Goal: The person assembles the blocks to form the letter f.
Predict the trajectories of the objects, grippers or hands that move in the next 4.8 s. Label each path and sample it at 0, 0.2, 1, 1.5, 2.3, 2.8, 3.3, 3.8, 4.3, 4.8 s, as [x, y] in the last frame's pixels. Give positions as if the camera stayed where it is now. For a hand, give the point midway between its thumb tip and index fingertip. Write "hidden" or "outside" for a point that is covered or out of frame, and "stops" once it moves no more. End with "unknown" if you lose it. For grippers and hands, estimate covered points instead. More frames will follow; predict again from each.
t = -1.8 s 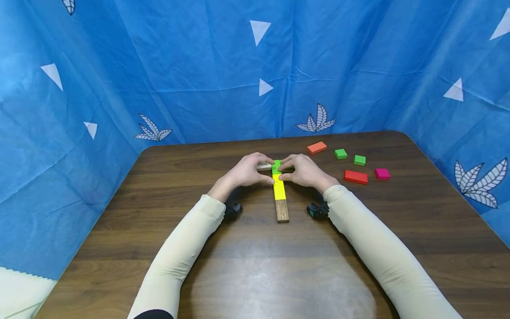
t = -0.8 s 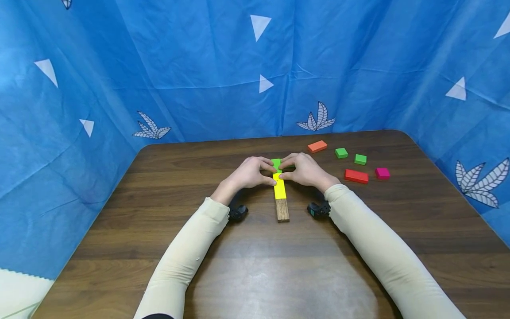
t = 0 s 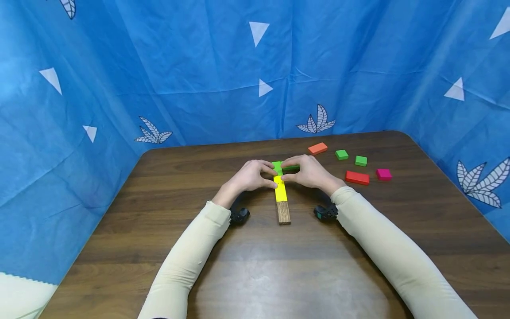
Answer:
right hand: [281, 173] [286, 173] [313, 173] [332, 171] [348, 174] stops

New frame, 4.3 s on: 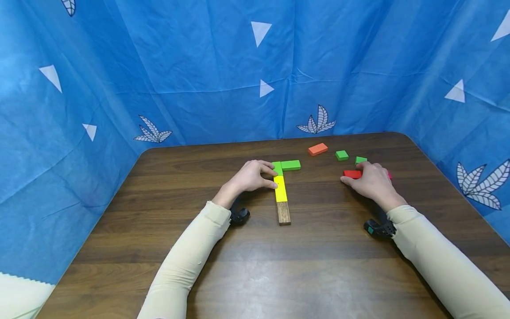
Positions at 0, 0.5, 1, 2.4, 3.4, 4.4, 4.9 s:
red rectangular block: [355, 175] [354, 175] [350, 175] [335, 167] [313, 158] [296, 148] [284, 147]
right hand: [352, 173] [350, 174] [347, 175] [339, 157] [313, 158] [296, 150] [285, 148]

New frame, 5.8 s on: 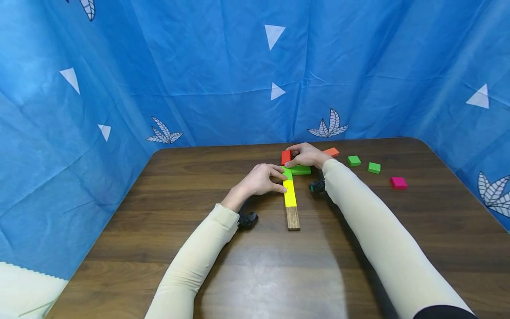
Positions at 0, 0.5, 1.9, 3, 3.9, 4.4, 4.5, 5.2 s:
left hand: [288, 185] [288, 185] [288, 185] [288, 175] stops
right hand: [286, 158] [286, 158] [286, 162] [288, 165] [318, 149] [323, 151] stops

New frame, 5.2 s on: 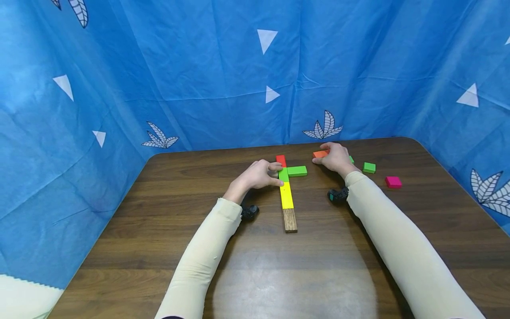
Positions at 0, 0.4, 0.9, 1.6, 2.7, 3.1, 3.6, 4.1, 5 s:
orange rectangular block: [322, 154] [322, 155] [321, 151] [310, 150] [300, 153] [296, 152] [292, 153] stops
right hand: [319, 153] [320, 153] [318, 149] [305, 150] [298, 153] [298, 150] [295, 152] stops

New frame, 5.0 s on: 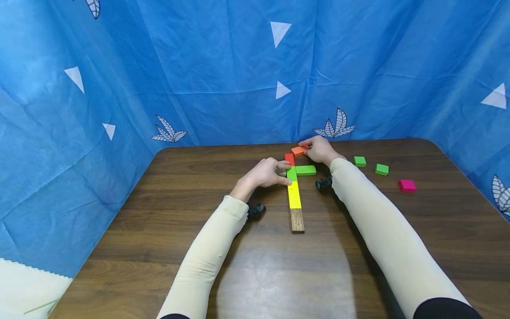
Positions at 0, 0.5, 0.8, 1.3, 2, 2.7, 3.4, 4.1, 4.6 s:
right hand: [303, 149] [303, 148] [301, 148] [300, 148] [299, 147] [314, 145] [344, 145] [360, 150] [364, 153]

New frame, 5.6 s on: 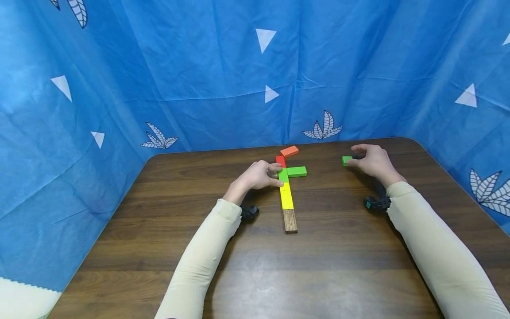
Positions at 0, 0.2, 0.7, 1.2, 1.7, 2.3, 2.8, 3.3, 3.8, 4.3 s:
small green square block: [347, 160] [347, 160] [346, 159] [344, 158] [334, 153] [318, 150] [309, 150] [306, 150] stops
right hand: [352, 155] [347, 154] [344, 157] [343, 156] [334, 151] [318, 149] [310, 150] [307, 150] stops

